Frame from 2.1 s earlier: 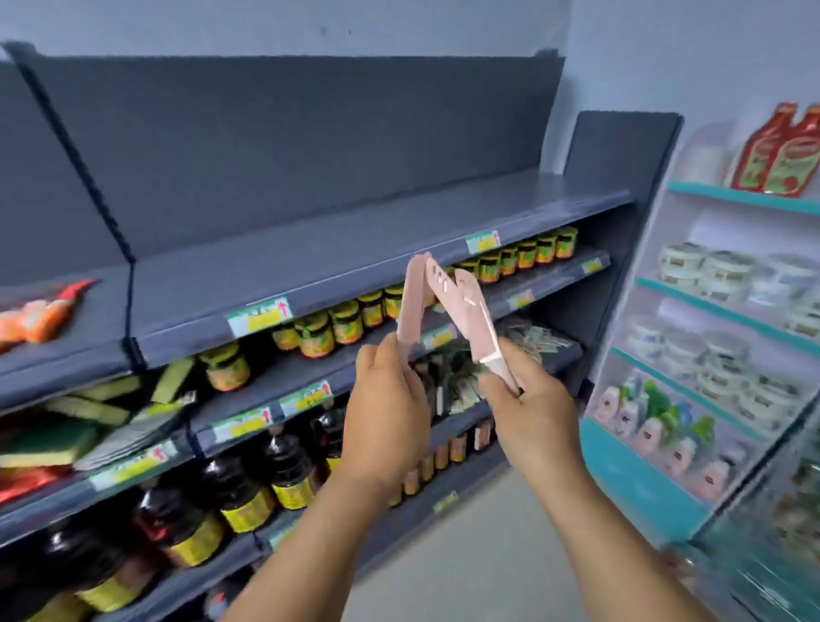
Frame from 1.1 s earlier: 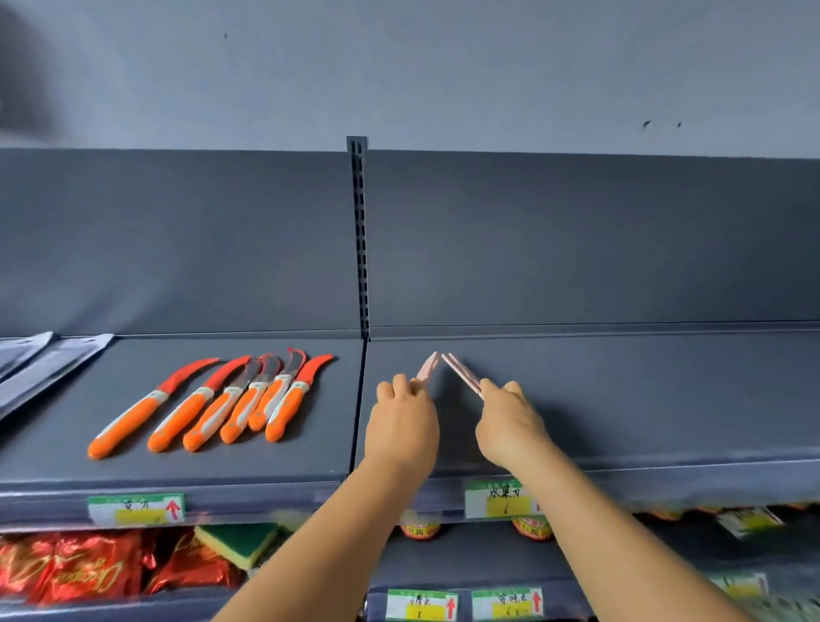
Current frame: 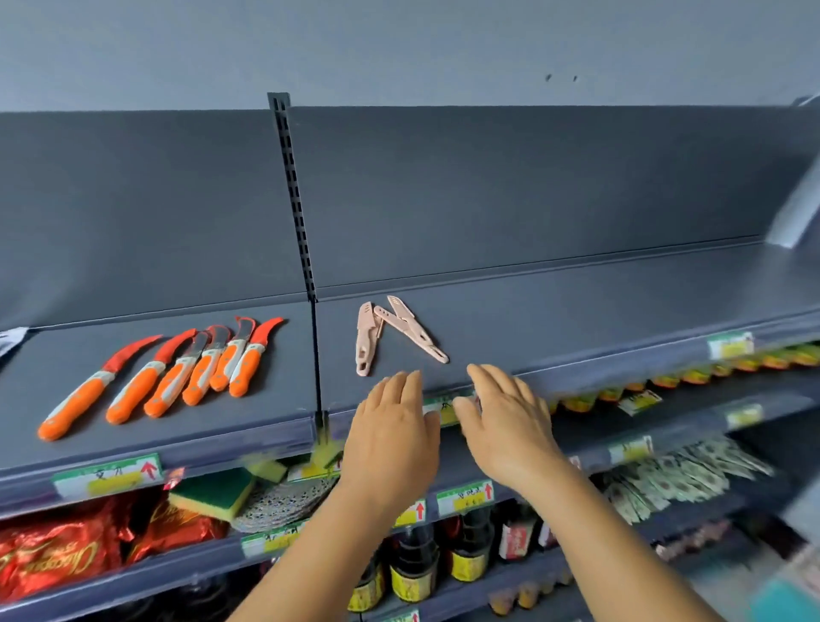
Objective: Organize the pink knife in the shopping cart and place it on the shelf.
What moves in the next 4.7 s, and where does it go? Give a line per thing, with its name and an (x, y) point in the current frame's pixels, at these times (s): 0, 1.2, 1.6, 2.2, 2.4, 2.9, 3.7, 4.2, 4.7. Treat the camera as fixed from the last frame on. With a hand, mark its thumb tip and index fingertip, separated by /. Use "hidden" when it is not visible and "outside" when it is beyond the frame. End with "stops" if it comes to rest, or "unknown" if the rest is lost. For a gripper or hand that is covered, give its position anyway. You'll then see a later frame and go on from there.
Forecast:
left hand: (435, 399)/(421, 359) outside outside outside outside outside outside outside outside
right hand: (460, 388)/(469, 353) outside outside outside outside outside outside outside unknown

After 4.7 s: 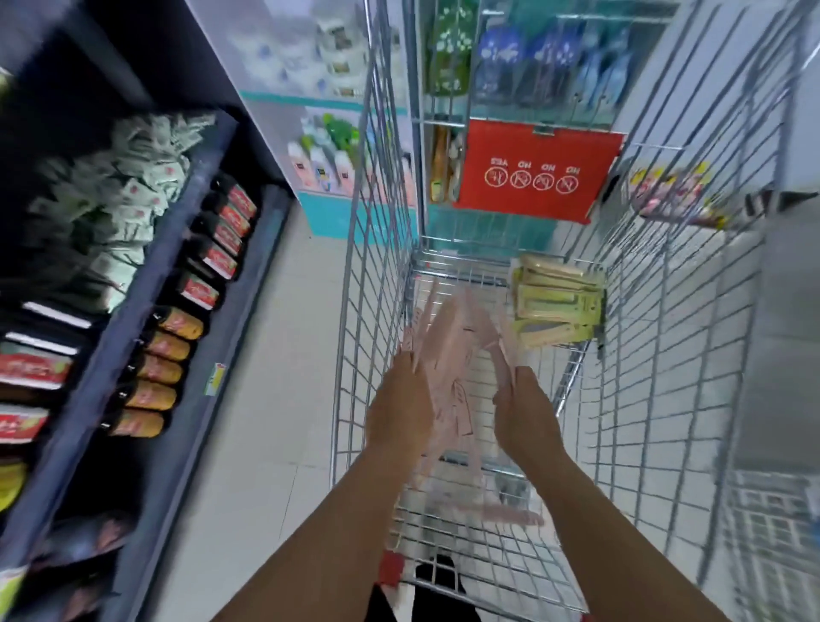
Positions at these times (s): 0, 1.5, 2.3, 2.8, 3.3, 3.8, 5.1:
pink sheathed knives: (439, 340) hidden outside outside stops
pink sheathed knives: (497, 340) hidden outside outside stops

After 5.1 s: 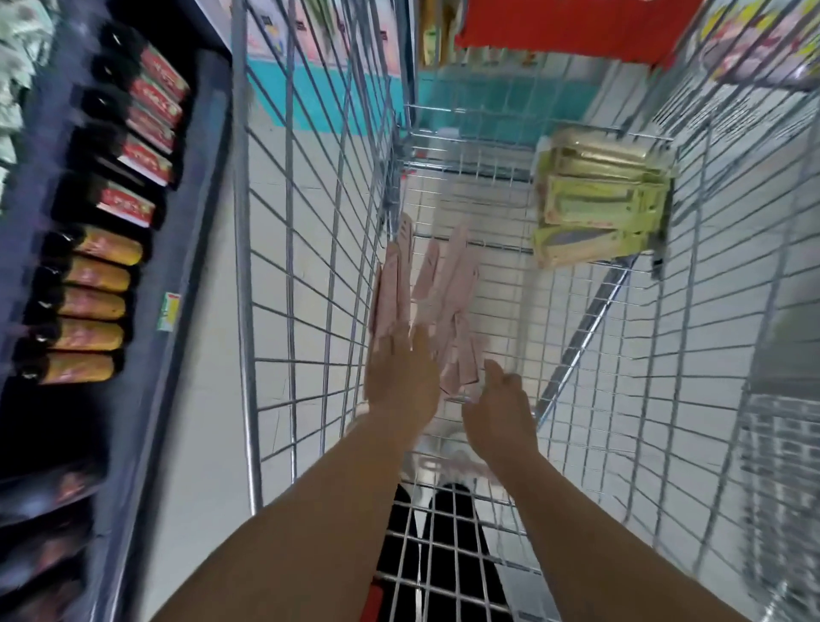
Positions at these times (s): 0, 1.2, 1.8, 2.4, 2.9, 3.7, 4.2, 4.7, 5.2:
pink sheathed knives: hidden (441, 289) (453, 295) (388, 176) hidden hidden hidden hidden hidden
pink sheathed knives: hidden (497, 320) (506, 328) (490, 179) hidden hidden hidden hidden hidden
left hand: (432, 357)/(421, 314) (444, 334)/(416, 310) (432, 343)/(421, 319) (370, 283)/(378, 228) unknown
right hand: (480, 401)/(487, 359) (491, 361)/(507, 327) (510, 363)/(516, 360) (499, 250)/(479, 248) unknown

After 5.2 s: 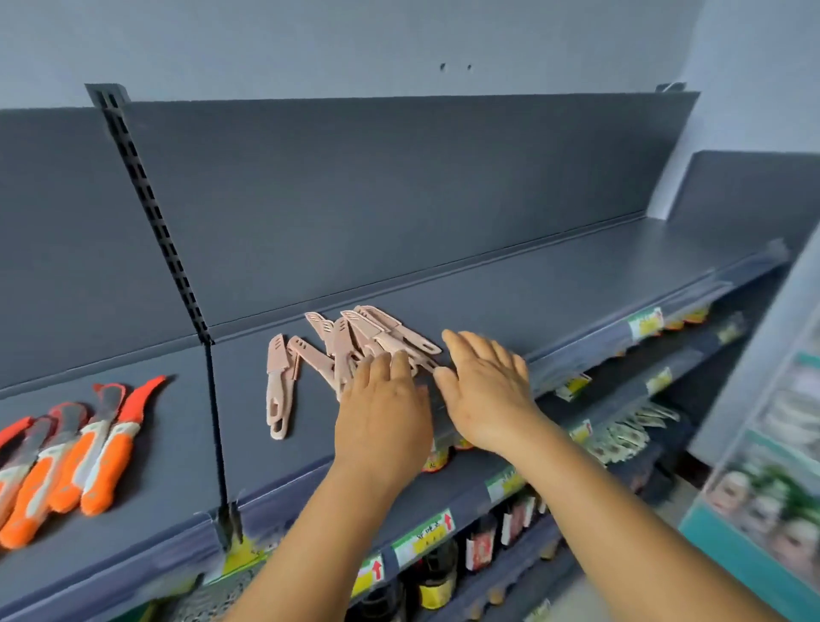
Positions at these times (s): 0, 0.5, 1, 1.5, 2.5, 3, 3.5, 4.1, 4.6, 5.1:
left hand: (422, 374)/(405, 339) outside outside outside outside outside outside outside outside outside
right hand: (439, 356)/(445, 318) outside outside outside outside outside outside outside outside outside

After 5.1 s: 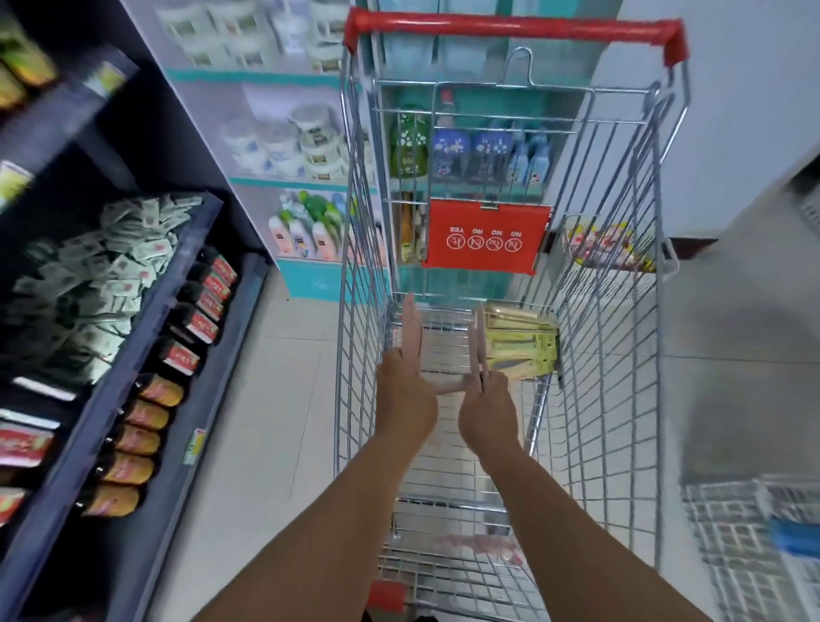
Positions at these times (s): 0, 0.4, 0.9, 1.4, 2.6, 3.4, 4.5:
pink sheathed knives: (411, 333) (292, 252) outside hidden hidden hidden hidden
pink sheathed knives: (478, 349) (374, 228) outside hidden hidden hidden hidden
left hand: (411, 373)/(409, 352) (305, 297)/(301, 282) outside unknown
right hand: (472, 376)/(474, 379) (372, 269)/(369, 263) outside unknown

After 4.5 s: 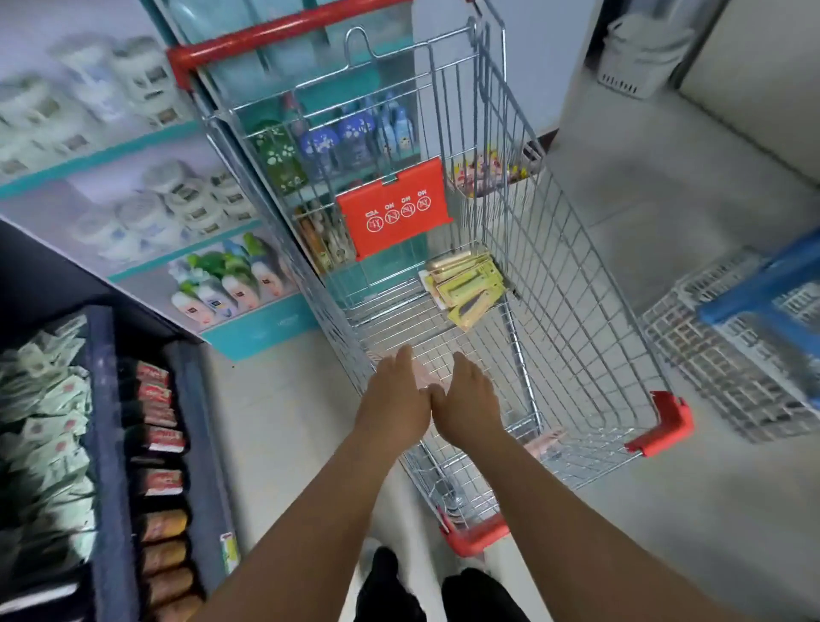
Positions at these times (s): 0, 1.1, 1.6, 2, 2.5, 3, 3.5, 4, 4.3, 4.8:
pink sheathed knives: (416, 372) (414, 373) (472, 374) (482, 382) (475, 357) (426, 256) outside hidden hidden hidden
pink sheathed knife: (541, 445) (541, 445) (546, 434) (528, 433) (506, 377) (464, 259) (76, 205) hidden hidden hidden
left hand: (429, 383)/(410, 339) (433, 379)/(412, 356) (478, 413)/(476, 373) (466, 396)/(463, 372) (462, 370)/(457, 374) (425, 287)/(415, 267) (3, 304)/outside unknown
right hand: (434, 382)/(457, 352) (491, 409)/(528, 403) (508, 440)/(539, 410) (503, 444)/(550, 418) (497, 378)/(495, 378) (468, 285)/(471, 260) (115, 249)/(35, 184) unknown

